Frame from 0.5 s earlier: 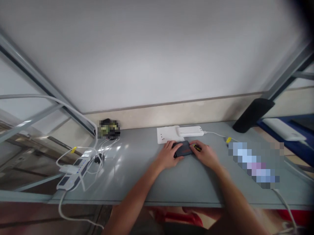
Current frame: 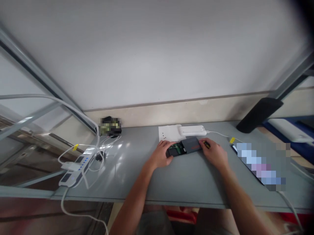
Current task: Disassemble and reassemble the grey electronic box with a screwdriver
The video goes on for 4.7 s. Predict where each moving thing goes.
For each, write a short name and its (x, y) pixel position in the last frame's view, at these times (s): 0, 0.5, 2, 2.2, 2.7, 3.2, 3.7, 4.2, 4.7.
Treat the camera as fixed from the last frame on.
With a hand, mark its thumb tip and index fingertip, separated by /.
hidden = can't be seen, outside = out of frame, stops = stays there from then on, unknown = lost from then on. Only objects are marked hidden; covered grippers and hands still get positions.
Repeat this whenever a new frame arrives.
black and yellow screwdriver: (207, 144) (208, 139) (189, 135) (188, 135) (184, 138) (186, 135) (185, 135) (183, 135) (183, 137)
left hand: (172, 157)/(177, 144) (176, 156)/(178, 145) (172, 146)/(175, 140) (177, 150)/(178, 142) (181, 152)/(182, 144) stops
right hand: (201, 142)/(200, 142) (207, 132)/(205, 132) (193, 129)/(192, 130) (191, 129)/(189, 130) (191, 132)/(184, 133) (190, 132)/(185, 128) (189, 132)/(185, 128) (186, 134)/(182, 128) (185, 134)/(182, 132)

